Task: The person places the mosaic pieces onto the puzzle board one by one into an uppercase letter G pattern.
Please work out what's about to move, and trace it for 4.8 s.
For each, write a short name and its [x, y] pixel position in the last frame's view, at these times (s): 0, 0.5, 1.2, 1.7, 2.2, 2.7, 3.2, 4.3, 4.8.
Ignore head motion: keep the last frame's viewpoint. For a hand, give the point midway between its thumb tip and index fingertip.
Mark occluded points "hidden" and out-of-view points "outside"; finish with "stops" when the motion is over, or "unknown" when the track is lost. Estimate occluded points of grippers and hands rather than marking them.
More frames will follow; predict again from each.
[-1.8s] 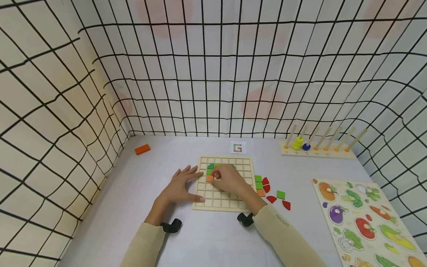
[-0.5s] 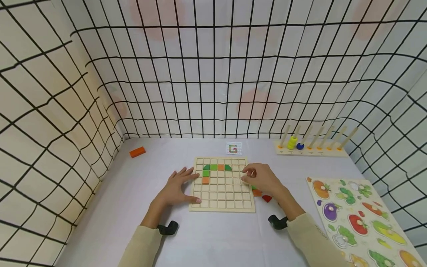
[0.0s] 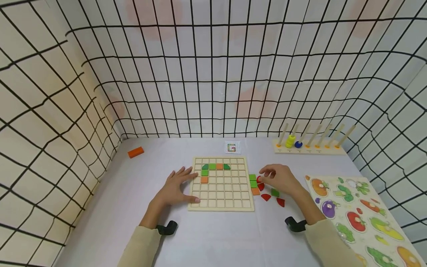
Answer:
green square tile: [275, 193] [275, 193] [274, 188] [273, 186] [263, 180] [242, 178] [224, 182] [204, 186] [204, 187]
right hand: [262, 176] [276, 186] [278, 190] [277, 188] [267, 181] [246, 180] [229, 183] [208, 187] [208, 187]

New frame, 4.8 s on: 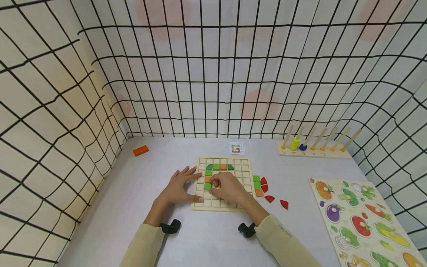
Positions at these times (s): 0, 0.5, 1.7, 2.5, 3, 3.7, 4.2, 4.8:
red quarter-circle tile: [270, 199] [270, 199] [270, 199] [271, 196] [272, 195] [269, 191] [253, 186] [230, 187]
right hand: [212, 187] [218, 187] [269, 189] [274, 196] [273, 197] [273, 192] [258, 188] [234, 189]

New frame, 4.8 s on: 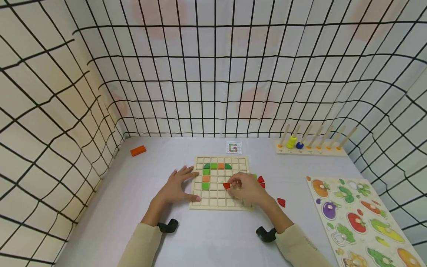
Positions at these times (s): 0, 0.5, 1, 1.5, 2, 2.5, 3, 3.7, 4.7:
red quarter-circle tile: [227, 185] [214, 190] [206, 191] stops
right hand: [231, 188] [218, 191] [211, 193] [209, 194] [211, 194] [227, 187] [252, 181] [257, 175] [259, 175]

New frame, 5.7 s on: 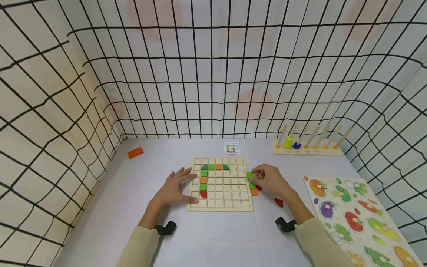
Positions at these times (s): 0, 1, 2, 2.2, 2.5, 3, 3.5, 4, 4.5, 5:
green square tile: [250, 175] [226, 187] [211, 195] stops
right hand: [253, 176] [230, 190] [216, 195] [215, 195] [216, 195] [233, 186] [255, 185] [258, 191] [261, 196] [261, 196]

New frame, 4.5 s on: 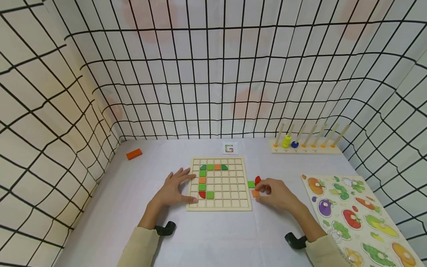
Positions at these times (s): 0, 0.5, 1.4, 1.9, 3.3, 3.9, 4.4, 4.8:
orange square tile: [256, 194] [256, 195] [251, 188] [239, 189] [219, 194] stops
right hand: [259, 195] [259, 195] [253, 188] [240, 190] [220, 195] [223, 193] [236, 187] [252, 185]

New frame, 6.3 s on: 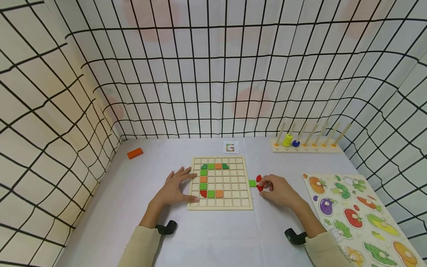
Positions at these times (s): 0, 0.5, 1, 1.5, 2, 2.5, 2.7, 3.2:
red quarter-circle tile: [260, 188] [261, 189] [261, 188] [245, 188] [235, 191] [228, 191] stops
right hand: [262, 189] [262, 190] [262, 188] [247, 190] [235, 193] [229, 194] stops

